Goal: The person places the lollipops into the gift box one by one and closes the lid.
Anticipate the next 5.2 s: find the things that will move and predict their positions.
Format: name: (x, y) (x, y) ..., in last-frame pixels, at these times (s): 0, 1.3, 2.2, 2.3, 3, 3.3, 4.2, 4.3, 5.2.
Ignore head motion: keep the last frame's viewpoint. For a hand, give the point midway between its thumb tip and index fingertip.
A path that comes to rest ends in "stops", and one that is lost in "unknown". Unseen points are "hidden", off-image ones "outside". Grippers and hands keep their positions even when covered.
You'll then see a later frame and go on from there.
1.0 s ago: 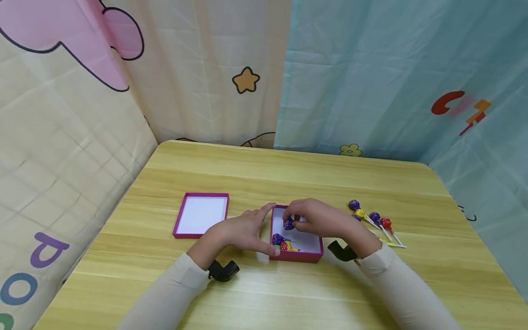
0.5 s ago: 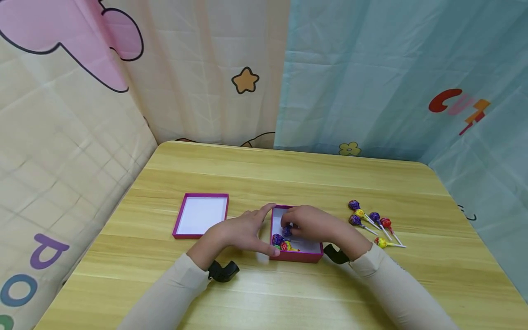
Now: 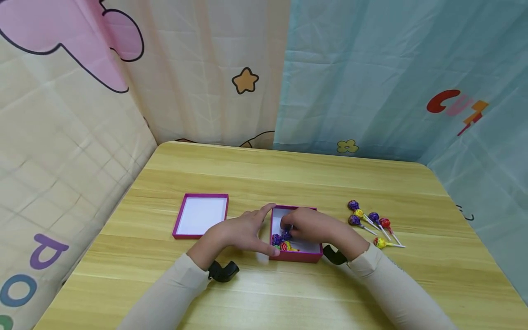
yellow lollipop: (380, 243) (380, 243) (378, 243) (377, 242) (372, 238) (369, 236) (346, 222) (344, 221) (314, 216)
right hand: (283, 234) (331, 214) (374, 241) (375, 243) (370, 243) (365, 240) (345, 227) (341, 226) (309, 221)

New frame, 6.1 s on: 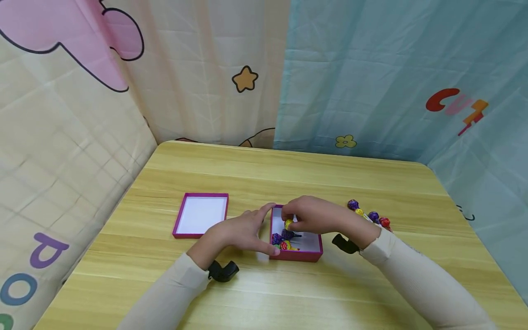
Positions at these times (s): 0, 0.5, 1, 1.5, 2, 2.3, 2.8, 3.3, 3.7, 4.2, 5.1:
yellow lollipop: (289, 224) (281, 224) (279, 224) (278, 226) stops
right hand: (284, 227) (275, 228) (275, 226) (275, 227) (275, 227) (276, 229) (278, 227) (306, 201) (329, 204) (347, 212) (351, 225)

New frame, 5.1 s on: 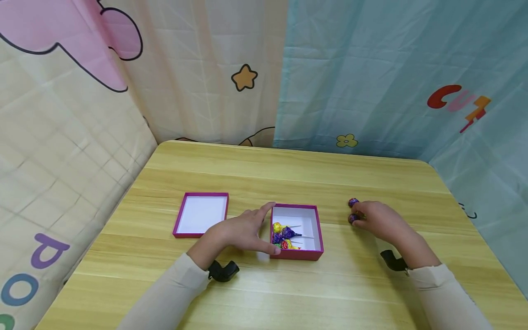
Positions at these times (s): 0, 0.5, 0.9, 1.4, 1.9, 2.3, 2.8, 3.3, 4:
purple lollipop: (353, 218) (350, 220) (347, 222) (341, 218) (333, 216) (321, 211) (295, 213) (288, 217) (287, 221)
right hand: (352, 223) (346, 225) (344, 227) (339, 222) (332, 219) (318, 214) (292, 218) (284, 222) (284, 222)

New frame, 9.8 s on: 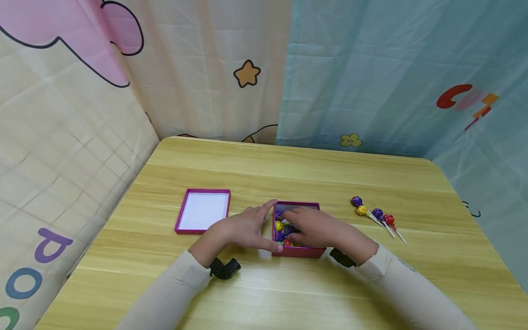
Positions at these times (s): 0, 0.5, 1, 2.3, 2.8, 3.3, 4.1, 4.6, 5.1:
right hand: (282, 231) (285, 232) (284, 235) (314, 205) (343, 203) (357, 209) (359, 213) (357, 214) (353, 213)

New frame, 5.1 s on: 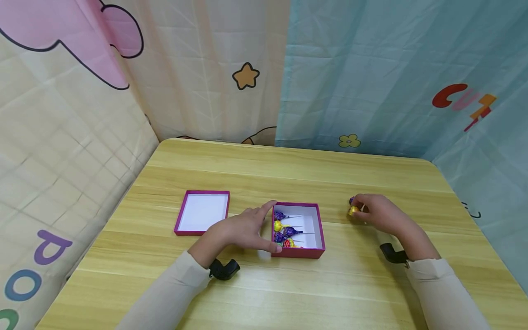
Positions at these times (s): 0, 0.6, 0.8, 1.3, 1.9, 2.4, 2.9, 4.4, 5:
yellow lollipop: (353, 211) (342, 208) (340, 208) (327, 208) (307, 205) (293, 212) (291, 217) (288, 220) (287, 221)
right hand: (352, 213) (342, 211) (338, 211) (326, 210) (306, 208) (291, 213) (287, 219) (287, 224) (285, 226)

